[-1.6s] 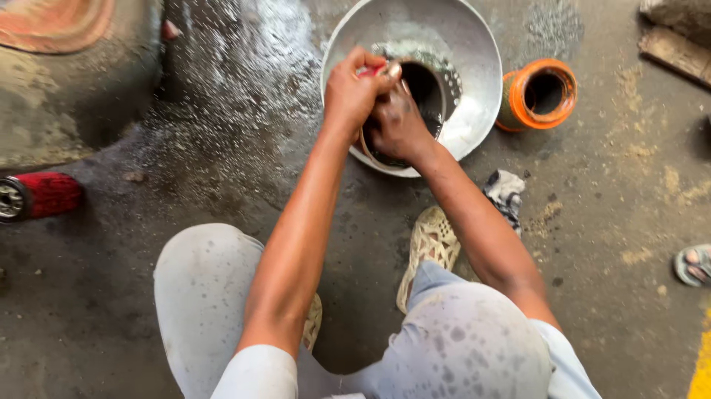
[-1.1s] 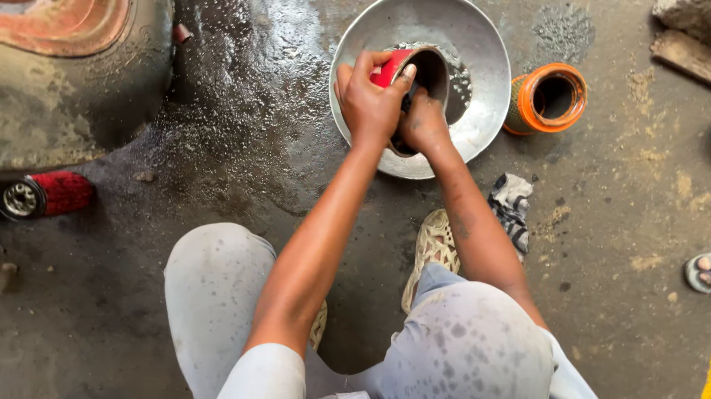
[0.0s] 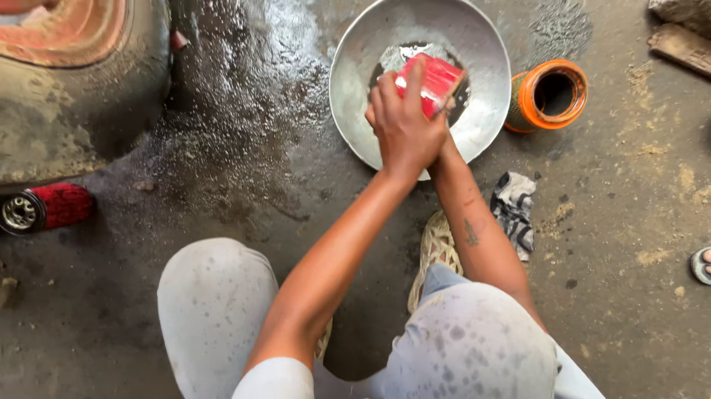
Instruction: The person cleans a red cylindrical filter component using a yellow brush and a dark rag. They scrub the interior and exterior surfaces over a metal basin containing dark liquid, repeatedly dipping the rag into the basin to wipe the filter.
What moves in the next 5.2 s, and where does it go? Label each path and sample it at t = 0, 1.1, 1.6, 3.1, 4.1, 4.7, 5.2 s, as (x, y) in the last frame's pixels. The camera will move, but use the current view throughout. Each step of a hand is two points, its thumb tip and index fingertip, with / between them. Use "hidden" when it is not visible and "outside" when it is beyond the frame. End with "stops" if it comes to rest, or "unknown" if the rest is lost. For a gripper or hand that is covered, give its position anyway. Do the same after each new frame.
red cylindrical metal filter cup: (427, 86) (424, 115) (441, 57) (451, 60) (373, 71) (410, 83) (426, 86)
dark wet rag: hidden hidden hidden (437, 125) (444, 107) (433, 109) (450, 88)
left hand: (447, 101)/(418, 47) (440, 104)/(415, 44) (450, 86)/(422, 10) (435, 85)/(448, 55) (352, 88)/(328, 68) (385, 99)/(377, 64) (392, 106)/(382, 68)
right hand: (423, 91)/(414, 77) (429, 96)/(427, 103) (423, 68)/(409, 57) (441, 121)/(454, 101) (488, 85)/(472, 92) (396, 122)/(397, 106) (414, 110)/(415, 89)

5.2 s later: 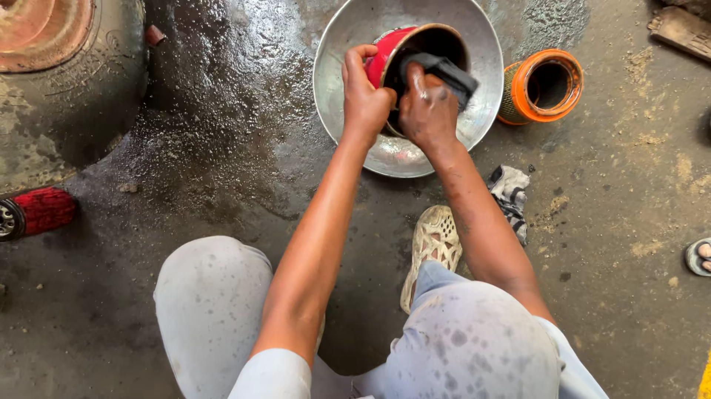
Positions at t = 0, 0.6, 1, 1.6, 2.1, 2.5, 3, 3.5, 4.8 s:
red cylindrical metal filter cup: (418, 72) (400, 86) (370, 69) (371, 62) (386, 76) (395, 102) (407, 117) (409, 99) (434, 79)
dark wet rag: (442, 73) (403, 108) (438, 94) (422, 106) (430, 117) (427, 98) (383, 111) (404, 101) hidden
left hand: (383, 94)/(371, 53) (369, 86)/(365, 52) (347, 63)/(330, 32) (339, 66)/(323, 28) (355, 70)/(338, 41) (380, 69)/(366, 64) (396, 76)/(386, 74) (413, 69)/(397, 55) (455, 86)/(434, 49)
right hand: (406, 97)/(407, 75) (421, 102)/(415, 90) (497, 88)/(485, 70) (425, 107)/(432, 74) (438, 109)/(432, 90) (431, 94)/(435, 71) (389, 138)/(376, 115) (406, 109)/(421, 85) (443, 70)/(444, 59)

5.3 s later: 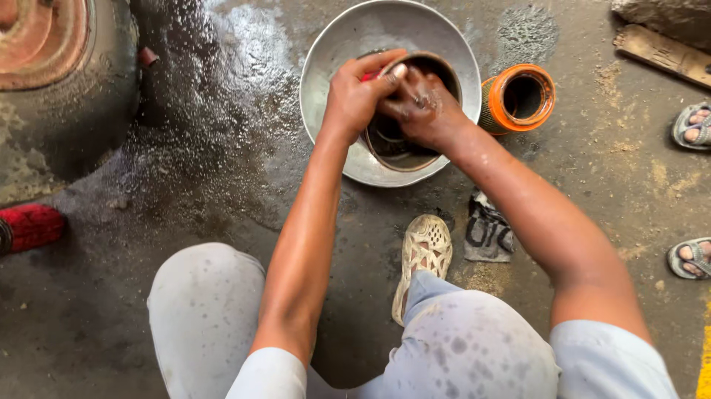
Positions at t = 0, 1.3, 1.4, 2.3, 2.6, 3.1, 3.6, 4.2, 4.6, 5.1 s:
red cylindrical metal filter cup: (410, 111) (412, 82) (407, 80) (387, 97) (396, 96) (403, 94) (393, 99) (431, 84) (395, 63) (394, 34)
dark wet rag: hidden (416, 71) (412, 75) (380, 106) hidden hidden hidden (411, 127) (417, 119) (391, 138)
left hand: (400, 75)/(400, 52) (413, 83)/(385, 41) (419, 81)/(391, 41) (384, 74)/(363, 56) (389, 80)/(373, 58) (398, 77)/(383, 57) (383, 77)/(368, 55) (413, 107)/(424, 63) (380, 89)/(386, 50) (371, 76)/(373, 33)
right hand: (395, 114)/(377, 103) (408, 81)/(413, 76) (410, 76)/(413, 74) (378, 103)/(383, 95) (374, 117)/(368, 96) (387, 104)/(386, 79) (383, 94)/(373, 83) (439, 98)/(435, 90) (449, 116)/(448, 98) (425, 122)/(424, 108)

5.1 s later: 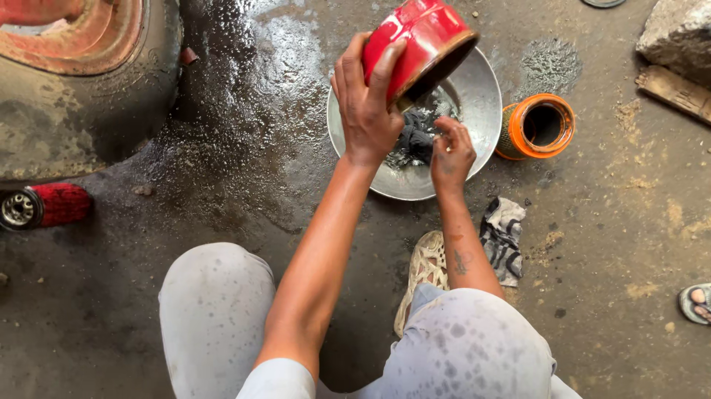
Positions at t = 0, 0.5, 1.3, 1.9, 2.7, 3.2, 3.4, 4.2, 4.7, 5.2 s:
red cylindrical metal filter cup: (420, 49) (408, 69) (422, 101) (386, 97) (390, 130) (413, 130) (413, 136) (390, 116) (395, 107) (422, 116)
dark wet rag: (418, 135) (418, 135) (423, 139) (426, 140) (384, 90) (423, 76) (430, 84) (420, 92) hidden hidden
left hand: (394, 86)/(402, 45) (369, 82)/(353, 33) (361, 82)/(380, 88) (357, 82)/(377, 83) (361, 83)/(382, 100) (400, 100)/(403, 113) (389, 99)/(399, 107) (364, 94)/(378, 90) (346, 92)/(360, 84) (372, 99)/(386, 103)
right hand: (438, 136)/(438, 122) (410, 139)/(412, 126) (453, 124)/(446, 109) (439, 144)/(432, 130) (397, 105)/(391, 85) (428, 72)/(419, 75) (439, 77)/(429, 80) (422, 111)/(425, 94) (428, 126)/(439, 119) (475, 109)/(465, 100)

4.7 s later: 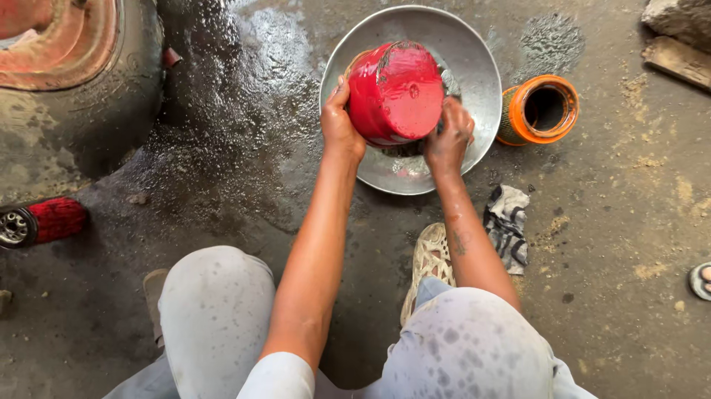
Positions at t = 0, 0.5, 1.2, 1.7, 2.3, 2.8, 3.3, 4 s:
red cylindrical metal filter cup: (393, 92) (424, 99) (374, 94) (382, 80) (391, 94) (400, 98) stops
dark wet rag: hidden hidden (433, 116) (434, 118) (457, 143) (400, 74) (403, 95) (423, 102)
left hand: (340, 77)/(355, 68) (369, 83)/(384, 86) (388, 96)/(336, 72) (351, 102)/(334, 61) (355, 110)/(349, 58) (370, 109)/(370, 61) (370, 109)/(372, 62) (368, 97)/(367, 57)
right hand: (430, 111)/(441, 102) (480, 89)/(469, 80) (385, 122)/(384, 116) (402, 146)/(419, 105) (461, 127)/(457, 117) (405, 104)/(403, 78) (395, 120)/(421, 72) (452, 78)/(453, 93)

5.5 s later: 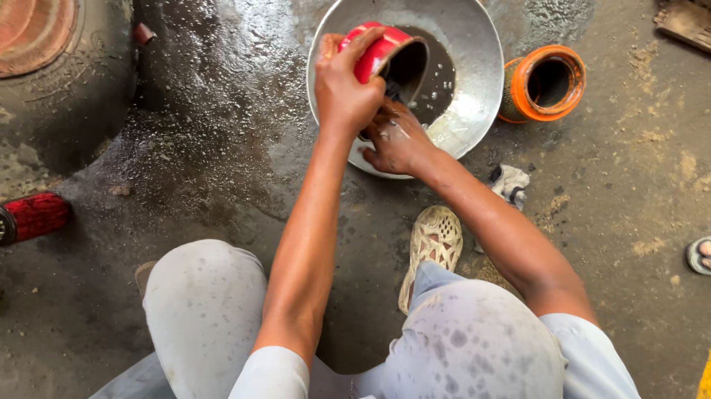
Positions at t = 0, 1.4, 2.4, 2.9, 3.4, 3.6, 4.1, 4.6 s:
red cylindrical metal filter cup: (384, 67) (373, 55) (411, 52) (407, 47) (379, 57) (383, 57) (403, 87) (397, 66)
dark wet rag: (391, 91) (407, 57) (412, 115) (422, 82) (433, 84) (438, 88) (415, 83) (399, 79)
left hand: (370, 79)/(375, 28) (366, 39)/(339, 1) (407, 107)/(386, 19) (390, 86)/(360, 28) (331, 40)/(327, 6) (341, 40)/(335, 7) (385, 58)/(371, 30) (392, 50)/(366, 7)
right hand: (367, 153)/(365, 131) (389, 108)/(374, 102) (462, 56)/(439, 33) (476, 45)/(432, 27) (489, 99)/(479, 51) (469, 118)/(474, 68) (369, 111)/(377, 64) (398, 80)/(414, 46)

